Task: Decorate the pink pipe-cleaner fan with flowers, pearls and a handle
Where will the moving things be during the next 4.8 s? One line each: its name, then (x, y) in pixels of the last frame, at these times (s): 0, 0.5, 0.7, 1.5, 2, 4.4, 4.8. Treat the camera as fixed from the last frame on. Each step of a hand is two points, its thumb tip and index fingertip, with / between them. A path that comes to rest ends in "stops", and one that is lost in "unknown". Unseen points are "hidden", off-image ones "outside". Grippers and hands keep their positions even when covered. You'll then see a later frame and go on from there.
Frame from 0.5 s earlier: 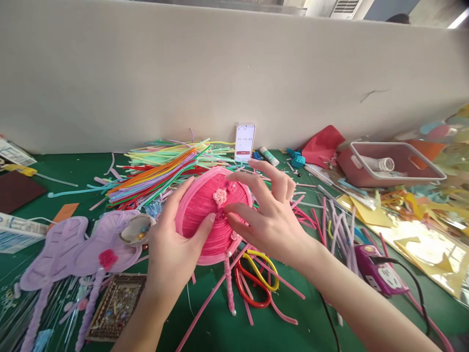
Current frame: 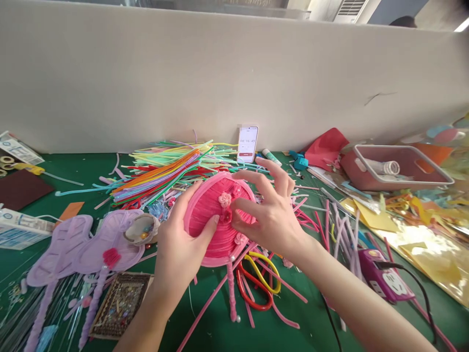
round pink pipe-cleaner fan with flowers: (218, 219) (195, 210) (190, 209) (191, 210) (198, 212) (71, 243) (71, 243)
left hand: (216, 213)/(200, 183) (164, 183)/(168, 186) (156, 185)/(160, 189) (147, 191)/(155, 195) (136, 222)/(164, 210) (132, 272)/(121, 285) (100, 281)/(96, 293)
right hand: (239, 206)/(237, 211) (249, 221)/(244, 226) (221, 240)/(217, 242) (196, 253)/(191, 261) (196, 292)/(197, 293) (242, 298)/(223, 317) (210, 317)/(203, 316)

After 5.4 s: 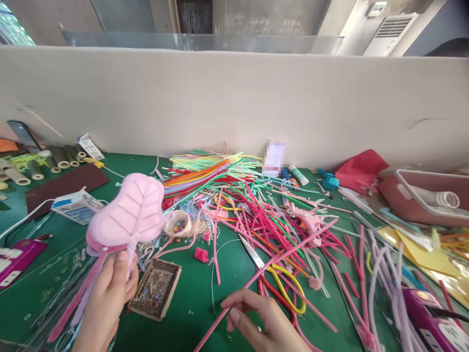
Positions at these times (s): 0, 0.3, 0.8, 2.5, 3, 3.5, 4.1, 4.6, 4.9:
lilac leaf-shaped pipe-cleaner fan: (130, 212) (124, 193) (244, 196) (253, 214) (252, 216) (249, 215) (236, 206) stops
left hand: (129, 249)/(132, 266) (131, 236)/(143, 244) (230, 235)/(237, 247) unknown
right hand: (230, 305)/(221, 311) (235, 292)/(226, 297) (264, 208)/(255, 203) (251, 221)/(249, 219) (251, 221)/(250, 221) (257, 218)/(253, 218) (243, 241)/(247, 231) (292, 219)/(289, 231) (296, 230)/(290, 252)

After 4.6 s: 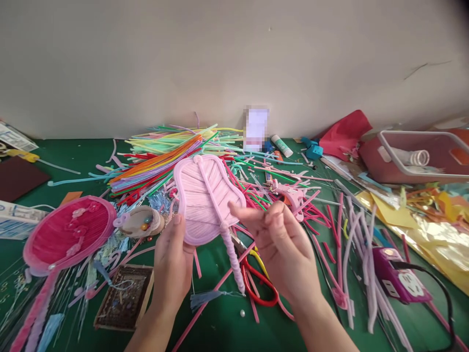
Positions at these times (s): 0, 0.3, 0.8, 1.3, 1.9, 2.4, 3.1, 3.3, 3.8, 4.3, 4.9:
round pink pipe-cleaner fan with flowers: (70, 234) (70, 234) (70, 234) (70, 234) (70, 234) (70, 234) (70, 234) (70, 234) (70, 236) outside (182, 137)
lilac leaf-shaped pipe-cleaner fan: (207, 198) (204, 198) (210, 204) (212, 206) (205, 203) (202, 186) (265, 143) (247, 140) (182, 169) (162, 151) (161, 151)
left hand: (178, 211)/(186, 199) (169, 210)/(179, 198) (173, 206)/(184, 203) (177, 207)/(187, 206) (169, 208)/(176, 207) (167, 197)/(187, 188) (220, 281)/(227, 295) (189, 303)/(199, 309) (64, 276)/(33, 308) outside (90, 215)/(117, 218)
right hand: (270, 215)/(266, 230) (275, 226)/(268, 252) (228, 228)/(220, 233) (243, 229)/(238, 234) (249, 211)/(247, 206) (217, 241)/(206, 251) (238, 198)/(232, 198) (222, 205)/(217, 206) (179, 208)/(178, 212) (151, 173)/(157, 169) (141, 188)/(147, 194)

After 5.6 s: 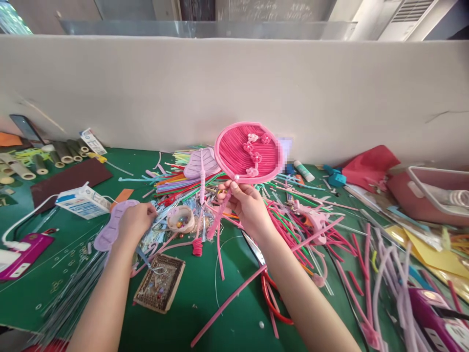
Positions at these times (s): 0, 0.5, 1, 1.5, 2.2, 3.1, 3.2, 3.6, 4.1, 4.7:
round pink pipe-cleaner fan with flowers: (249, 154) (254, 152) (239, 157) (256, 113) (256, 134) (266, 130) (263, 141) (249, 184) (253, 185) (252, 188)
light blue tassel: (157, 210) (129, 194) (177, 209) (174, 213) hidden hidden hidden hidden hidden (247, 223)
left hand: (160, 212)/(154, 206) (125, 201)/(121, 202) (177, 210)/(171, 211) (201, 199)/(197, 190) (249, 189)/(240, 192) (270, 199)/(262, 188) (276, 205)/(266, 193) (255, 204)/(252, 211) (267, 234)/(278, 228) (233, 234)/(232, 229)
right hand: (229, 182)/(226, 186) (234, 182)/(232, 188) (211, 192)/(223, 195) (230, 175)/(240, 164) (246, 168)/(250, 170) (254, 174)/(251, 175) unknown

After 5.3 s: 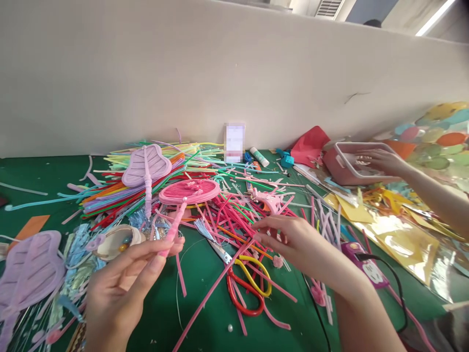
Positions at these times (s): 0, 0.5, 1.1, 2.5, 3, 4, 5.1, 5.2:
round pink pipe-cleaner fan with flowers: (189, 192) (184, 190) (195, 208) (199, 205) stops
tiny metal jewelry ring: hidden hidden hidden hidden hidden (198, 279) (226, 270) (233, 262)
left hand: (163, 250)/(165, 247) (159, 258)/(161, 231) (145, 333)/(154, 309) (158, 261)/(162, 255) (159, 258)/(162, 259) (190, 280)/(194, 270) (216, 265)/(216, 273) (216, 255)/(216, 259)
right hand: (256, 233)/(252, 232) (234, 218)/(237, 221) (211, 273)/(213, 279) (174, 251)/(171, 251) (179, 260)/(176, 257) (202, 280)/(199, 283) (231, 270)/(230, 276) (237, 263)/(237, 269)

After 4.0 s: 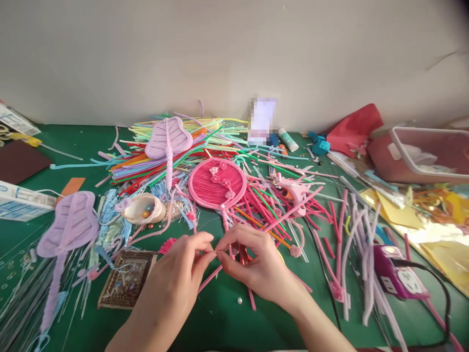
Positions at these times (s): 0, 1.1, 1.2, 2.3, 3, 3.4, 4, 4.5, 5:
tiny metal jewelry ring: (215, 252) (241, 249) (249, 243) (265, 235) (270, 239) (272, 234) (265, 236) (264, 233) (260, 237)
left hand: (209, 252)/(212, 243) (232, 242)/(232, 250) (233, 233)/(232, 236) (260, 233)/(262, 237) (262, 244)/(266, 248) (267, 247)/(265, 228) (269, 256)/(274, 252) (261, 230)/(260, 239) (253, 238)/(255, 246)
right hand: (219, 253)/(216, 256) (247, 249)/(246, 254) (254, 244)/(252, 249) (268, 235)/(263, 241) (277, 235)/(272, 242) (278, 234)/(274, 241) (273, 231)/(269, 238) (270, 235)/(266, 240) (269, 238)/(269, 242)

